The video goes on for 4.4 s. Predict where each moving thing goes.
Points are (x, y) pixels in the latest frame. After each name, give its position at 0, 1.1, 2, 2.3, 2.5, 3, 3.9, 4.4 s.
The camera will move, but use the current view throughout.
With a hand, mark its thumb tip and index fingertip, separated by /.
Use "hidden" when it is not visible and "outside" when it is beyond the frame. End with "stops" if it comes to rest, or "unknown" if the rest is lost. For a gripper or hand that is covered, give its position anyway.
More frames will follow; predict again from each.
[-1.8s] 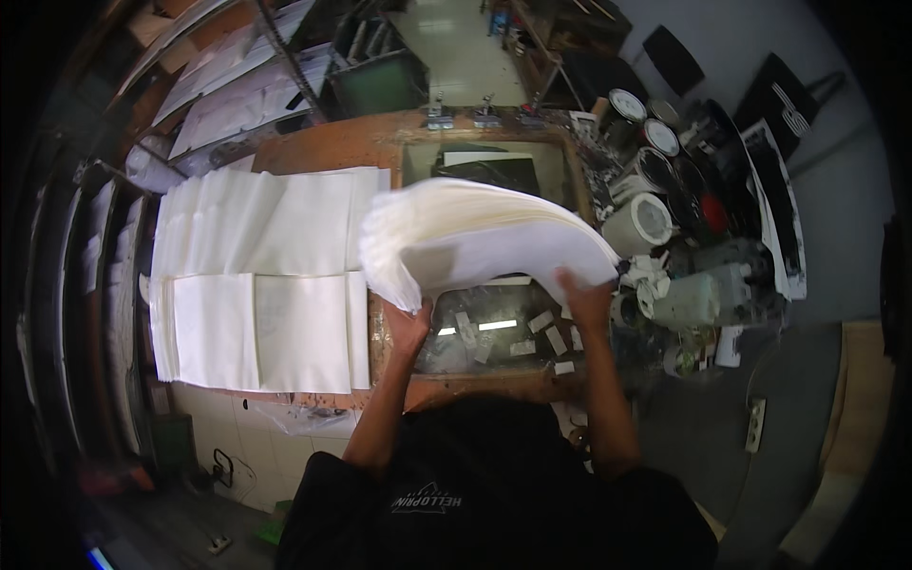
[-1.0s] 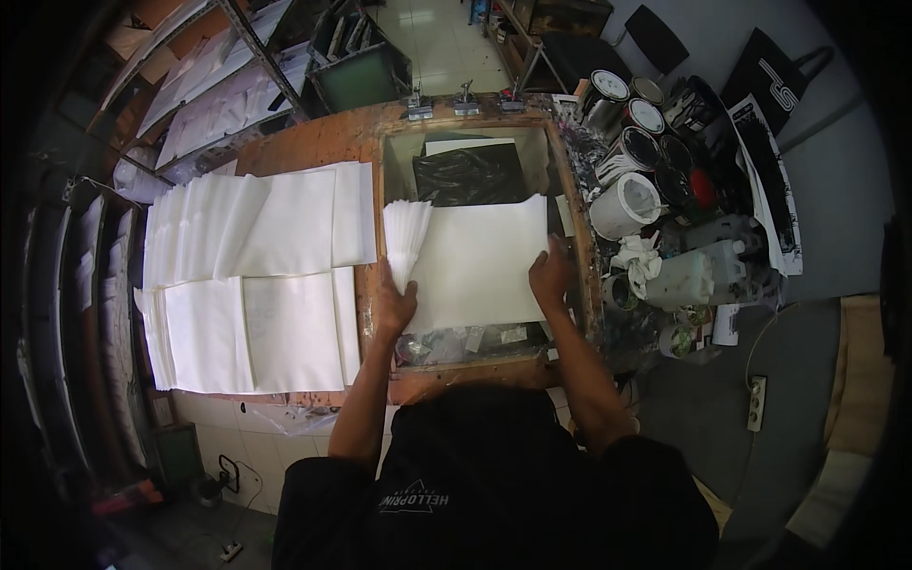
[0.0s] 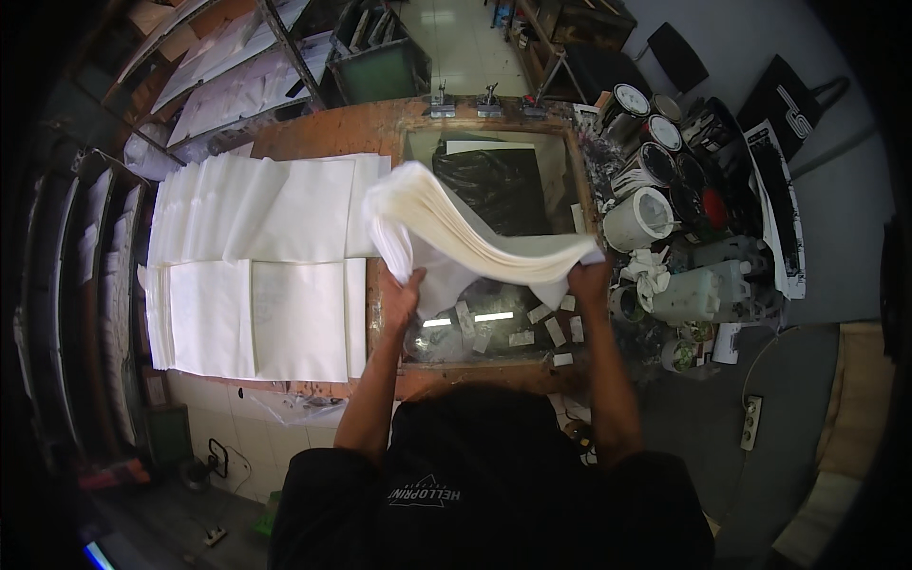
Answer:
stack of white fabric sheets: (477, 256) (466, 244) (474, 265) (480, 234) (478, 228) (480, 243) (484, 231) (476, 231)
left hand: (423, 272)/(408, 255) (414, 264)/(371, 247) (413, 281)/(372, 255) (410, 284)/(366, 249) (419, 293)/(379, 262) (425, 293)/(402, 268) (411, 291)/(373, 259) (411, 272)/(378, 257)
right hand: (563, 253)/(566, 244) (543, 242)/(546, 227) (541, 249)/(555, 238) (564, 244)/(577, 228) (567, 251)/(576, 232) (556, 257)/(565, 248) (570, 254)/(580, 236) (558, 250)/(570, 244)

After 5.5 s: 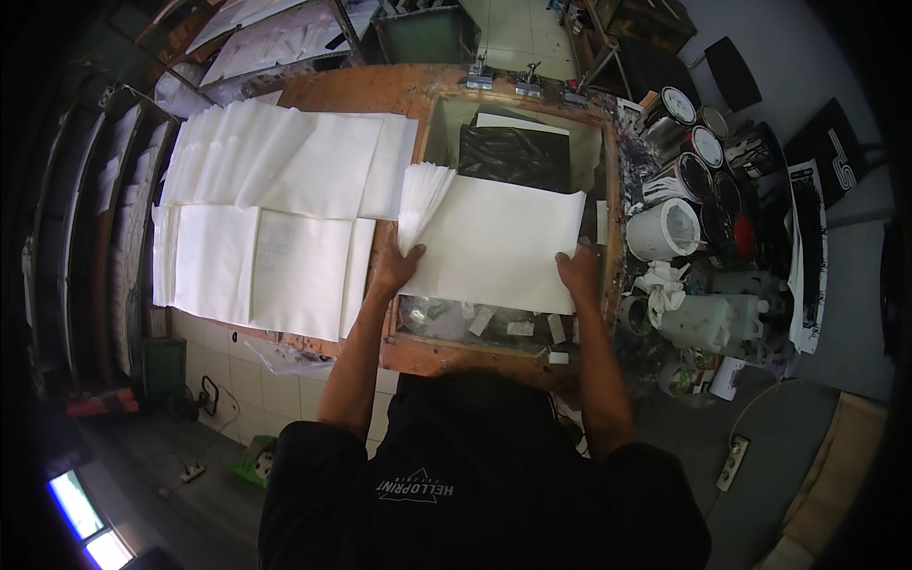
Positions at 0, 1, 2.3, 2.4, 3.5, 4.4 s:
stack of white fabric sheets: (492, 239) (495, 246) (490, 250) (491, 250) (506, 233) (216, 259)
left hand: (423, 246)/(391, 221) (453, 233)/(452, 206) (465, 228)/(458, 199) (467, 233)/(461, 204) (445, 244)/(421, 219) (183, 256)/(160, 231)
right hand: (560, 255)/(565, 249) (555, 261)/(557, 257) (558, 266)/(561, 263) (557, 265)/(561, 262) (581, 249)/(585, 238) (282, 252)/(288, 223)

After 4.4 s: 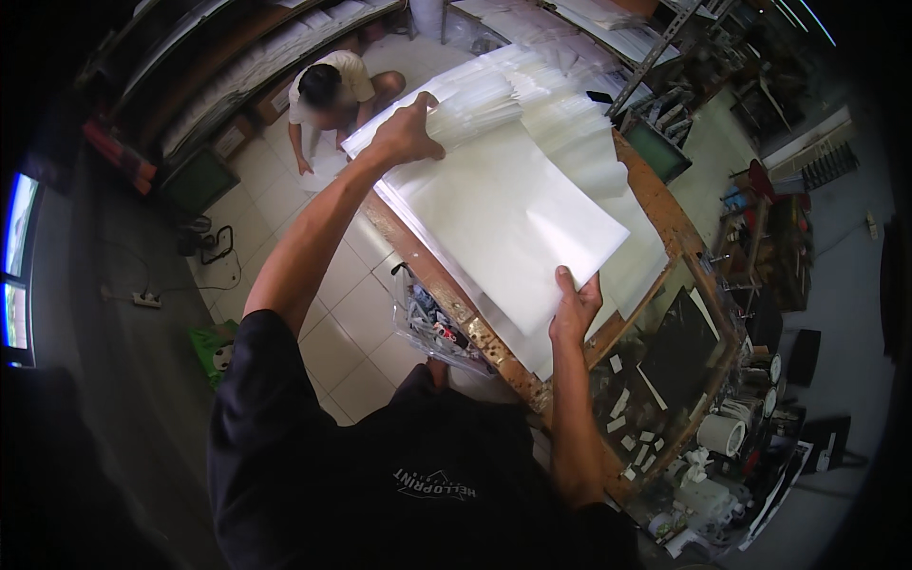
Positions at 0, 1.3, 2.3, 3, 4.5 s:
stack of white fabric sheets: (492, 207) (477, 207) (469, 209) stops
left hand: (441, 156)/(435, 104) (459, 178)/(463, 154) (521, 153)/(526, 142) (556, 153)/(562, 133) (545, 135)/(537, 123)
right hand: (562, 272)/(579, 253) (593, 204)/(582, 210) (562, 161)/(570, 155) (562, 182)/(582, 195) (540, 158)/(555, 137)

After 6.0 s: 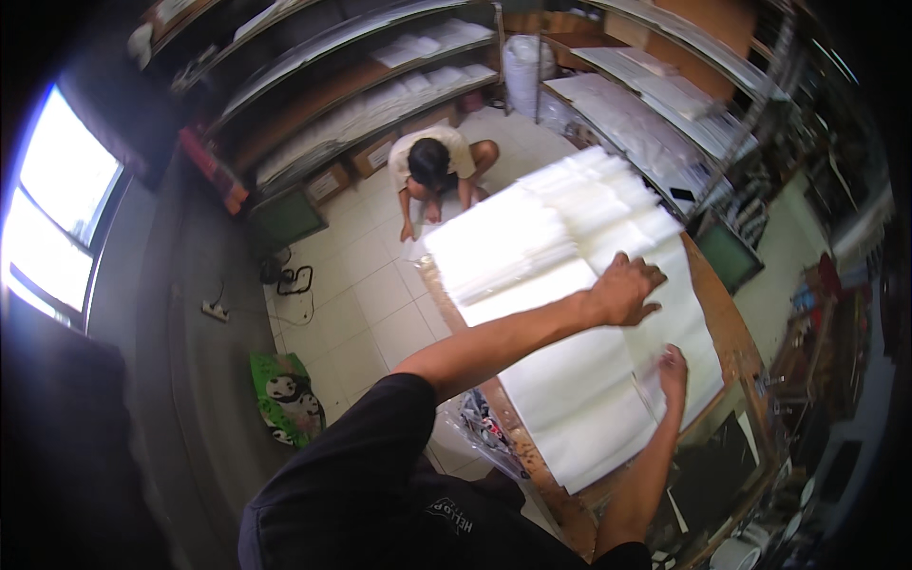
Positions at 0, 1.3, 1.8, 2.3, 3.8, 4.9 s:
stack of white fabric sheets: (409, 50) (409, 50) (409, 50) (408, 60) (284, 148) (192, 425)
left hand: (646, 309)/(653, 278) (310, 162)/(308, 154) (379, 84)/(380, 71) (398, 78)/(401, 66) (286, 183)/(288, 187) (294, 488)/(326, 511)
right hand: (660, 358)/(667, 342) (338, 228)/(346, 225) (338, 241)/(345, 251) (304, 217)/(307, 228) (271, 184)/(287, 183) (210, 475)/(211, 495)

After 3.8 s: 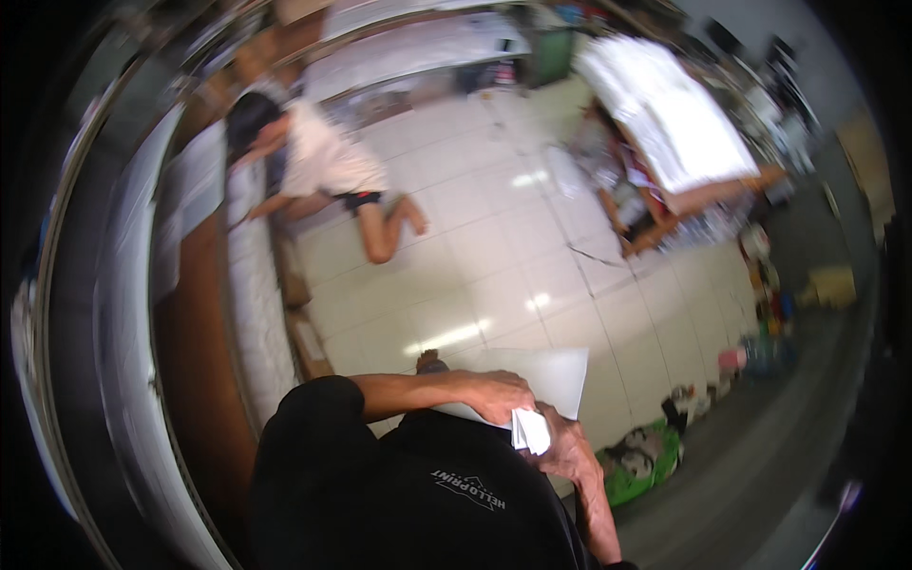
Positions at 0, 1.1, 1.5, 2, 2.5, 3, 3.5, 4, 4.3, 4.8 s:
stack of white fabric sheets: (516, 392) (844, 309) (864, 254) (841, 187) (777, 127) (757, 143) (767, 114) (764, 118) (763, 117) (773, 97)
left hand: (508, 423)/(516, 417) (808, 304)/(804, 292) (804, 278)/(791, 293) (786, 181)/(802, 201) (755, 138)/(743, 137) (740, 149)/(727, 149) (762, 139)/(744, 122) (753, 139)/(743, 129) (755, 141)/(745, 135) (751, 147)/(737, 138)
right hand: (522, 448)/(535, 406) (838, 335)/(838, 346) (859, 278)/(862, 285) (852, 194)/(855, 197) (787, 134)/(785, 134) (754, 135)/(751, 139) (767, 125)/(763, 120) (765, 128)/(763, 126) (766, 132)/(763, 131) (775, 82)/(773, 71)

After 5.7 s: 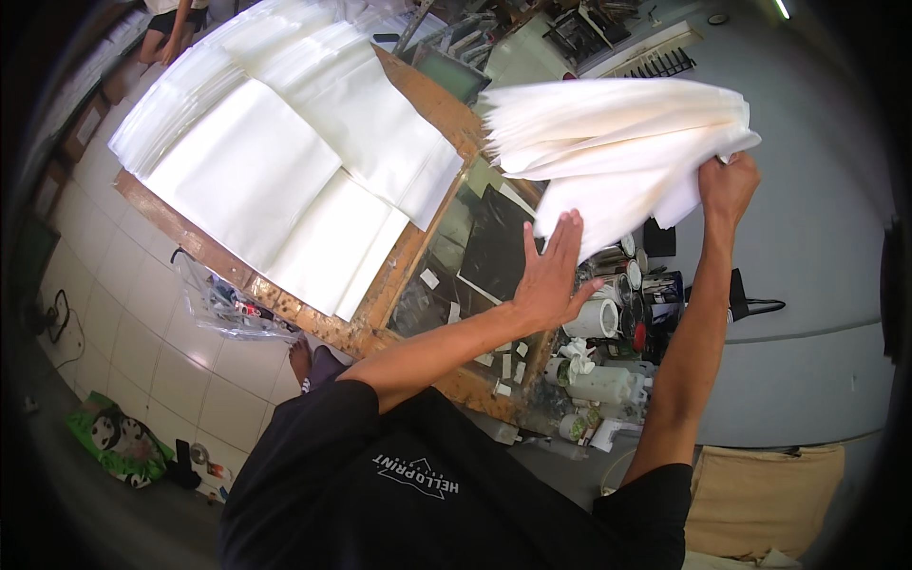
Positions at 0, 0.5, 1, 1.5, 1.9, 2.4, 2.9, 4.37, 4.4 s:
stack of white fabric sheets: (620, 150) (624, 194) (634, 201) (633, 203) (635, 200) (644, 222) (605, 247) (453, 300) (450, 298)
left hand: (597, 284)/(573, 219) (579, 314)/(566, 251) (592, 304)/(569, 241) (590, 316)/(589, 263) (598, 305)/(590, 257) (596, 256)/(598, 231) (558, 312)/(563, 298) (417, 275)/(393, 229) (415, 275)/(392, 229)
right hand: (705, 136)/(714, 145) (710, 152)/(714, 157) (720, 165)/(725, 168) (721, 170)/(727, 173) (721, 173)/(727, 177) (731, 197)/(729, 186) (709, 241)/(712, 229) (490, 319)/(503, 319) (492, 319)/(504, 319)

